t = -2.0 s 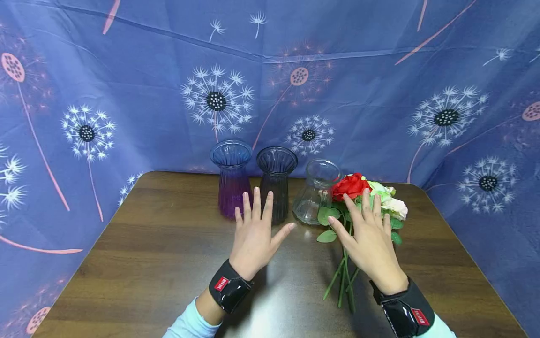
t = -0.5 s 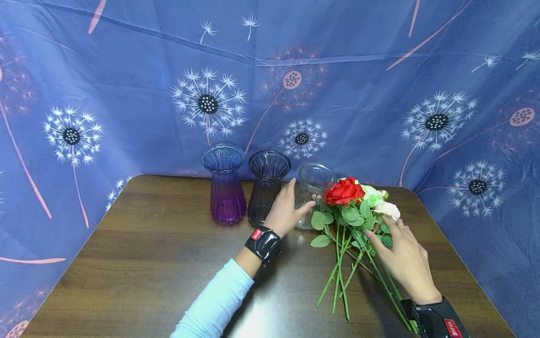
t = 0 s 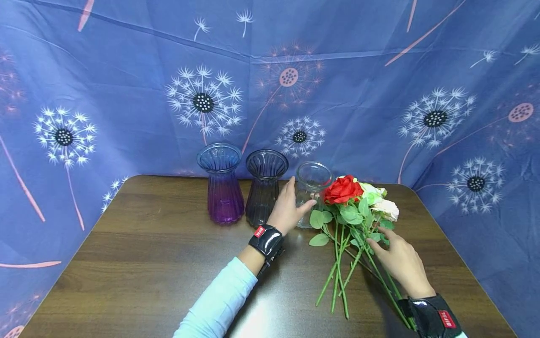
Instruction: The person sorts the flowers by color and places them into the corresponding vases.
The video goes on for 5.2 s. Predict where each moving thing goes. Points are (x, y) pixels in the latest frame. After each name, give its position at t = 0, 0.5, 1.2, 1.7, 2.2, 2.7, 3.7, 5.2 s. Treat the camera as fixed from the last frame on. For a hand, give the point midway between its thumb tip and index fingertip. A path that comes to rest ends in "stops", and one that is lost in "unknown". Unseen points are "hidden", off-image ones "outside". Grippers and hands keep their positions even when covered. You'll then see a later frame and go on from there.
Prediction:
red rose: (343, 190) (343, 190) (338, 185) (361, 144) (351, 63) (315, 10) (286, 84) (276, 115)
right hand: (379, 235) (380, 243) (387, 238) (397, 208) (378, 144) (349, 99) (320, 144) (335, 159)

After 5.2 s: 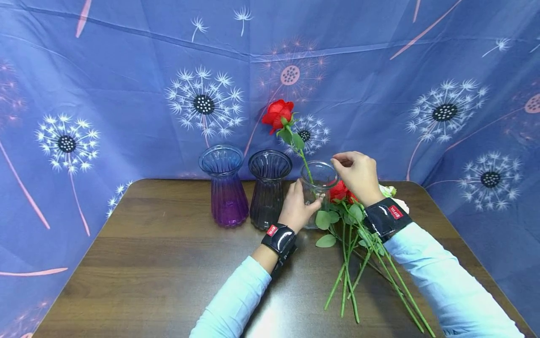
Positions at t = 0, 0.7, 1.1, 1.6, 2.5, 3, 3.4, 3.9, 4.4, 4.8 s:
red rose: (360, 191) (360, 191) (360, 191) (360, 191) (362, 191) (368, 175) (373, 128) (339, 53) (311, 14) (316, 28)
right hand: (339, 159) (384, 201) (393, 228) (389, 238) (387, 242) (394, 225) (397, 187) (365, 128) (342, 93) (333, 110)

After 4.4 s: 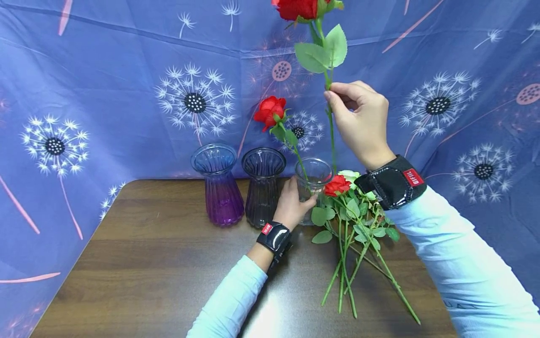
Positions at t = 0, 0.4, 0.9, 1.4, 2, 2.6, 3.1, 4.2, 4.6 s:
red rose: (300, 8) (306, 22) (305, 56) (300, 87) (295, 104) (296, 107) stops
right hand: (333, 88) (325, 105) (322, 129) (317, 147) (312, 157) (310, 160) (319, 154) (371, 208) (376, 225)

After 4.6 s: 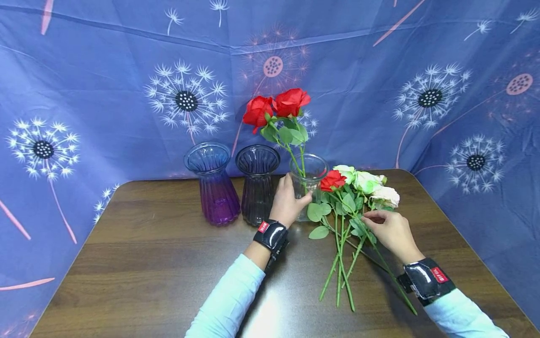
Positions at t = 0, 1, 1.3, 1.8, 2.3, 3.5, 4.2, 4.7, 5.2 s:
red rose: (332, 181) (335, 177) (347, 162) (347, 104) (300, 23) (280, 37) (284, 74) (292, 90) (301, 94)
right hand: (371, 219) (371, 220) (381, 210) (376, 162) (335, 103) (310, 110) (310, 133) (310, 144) (308, 149)

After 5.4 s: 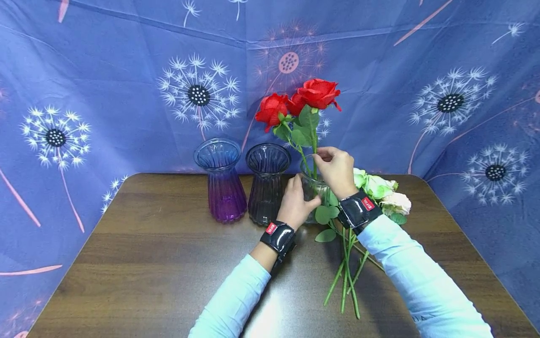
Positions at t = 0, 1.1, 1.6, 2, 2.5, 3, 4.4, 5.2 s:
red rose: (318, 94) (342, 91) stops
pale green rose: (359, 177) (359, 177) (359, 177) (359, 177) (359, 177) (359, 177) (355, 179) (380, 157)
left hand: (315, 183) (318, 184) (314, 183) (308, 186) (288, 192) (266, 189) (272, 174) (273, 174)
right hand: (321, 151) (356, 158) (378, 176) (396, 199) (400, 222) (370, 218) (357, 223) (376, 202)

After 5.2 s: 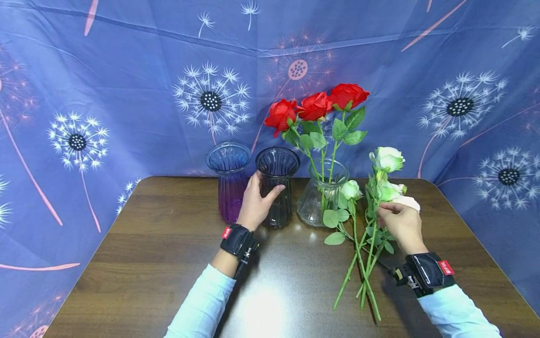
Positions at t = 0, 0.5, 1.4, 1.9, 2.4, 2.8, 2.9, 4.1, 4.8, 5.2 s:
pale green rose: (388, 160) (413, 132) (336, 30) (238, 25) (224, 32) (200, 13) (201, 18) (237, 98) (237, 113) (231, 112)
right hand: (384, 205) (401, 189) (352, 122) (277, 63) (260, 75) (258, 90) (258, 97) (271, 153) (267, 164) (267, 165)

